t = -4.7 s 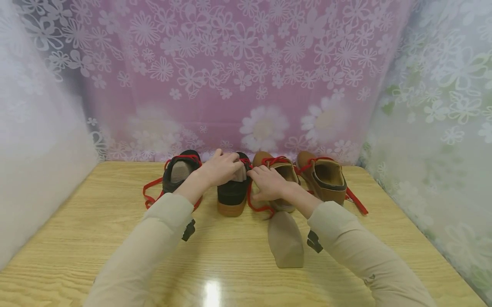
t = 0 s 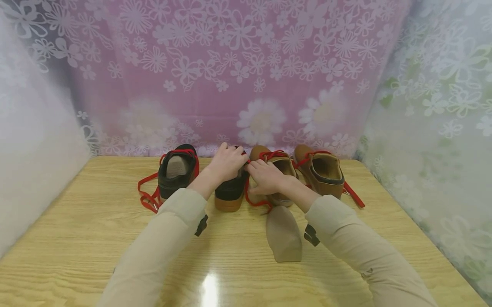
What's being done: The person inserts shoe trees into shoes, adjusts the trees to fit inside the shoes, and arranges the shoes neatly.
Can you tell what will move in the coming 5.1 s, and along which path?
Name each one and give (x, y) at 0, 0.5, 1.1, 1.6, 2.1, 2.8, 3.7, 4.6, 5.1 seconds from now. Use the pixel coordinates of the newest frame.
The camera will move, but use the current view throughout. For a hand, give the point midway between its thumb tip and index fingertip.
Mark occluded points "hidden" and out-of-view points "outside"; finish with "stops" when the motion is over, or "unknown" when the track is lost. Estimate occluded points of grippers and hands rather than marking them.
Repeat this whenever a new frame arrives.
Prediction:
left hand: (248, 165) (248, 165) (249, 167) (246, 166) (246, 168) (244, 169) (238, 171) (249, 172) (264, 183)
right hand: (253, 181) (253, 182) (254, 181) (253, 181) (253, 181) (254, 182) (255, 183) (271, 190) (285, 203)

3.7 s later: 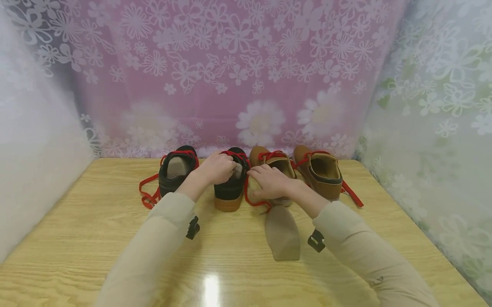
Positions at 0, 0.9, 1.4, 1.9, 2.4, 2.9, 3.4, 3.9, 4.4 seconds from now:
left hand: (237, 172) (247, 172) (263, 183) (279, 189) stops
right hand: (254, 183) (269, 190) (283, 202) (287, 222) (285, 240) (287, 247) (287, 247) (287, 243) (293, 234)

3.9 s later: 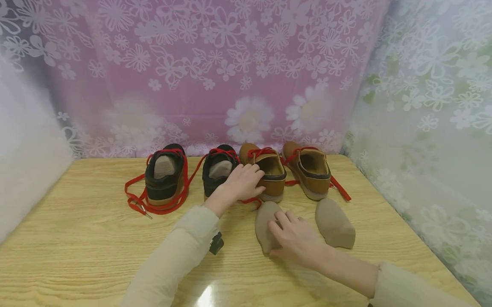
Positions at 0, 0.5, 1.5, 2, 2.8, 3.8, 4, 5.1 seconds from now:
beige shoe tree: (272, 229) (276, 224) (285, 213) (294, 197) (295, 171) (283, 172) (282, 172) (275, 170)
right hand: (278, 239) (283, 231) (295, 219) (305, 204) (304, 175) (294, 176) (293, 175) (285, 173)

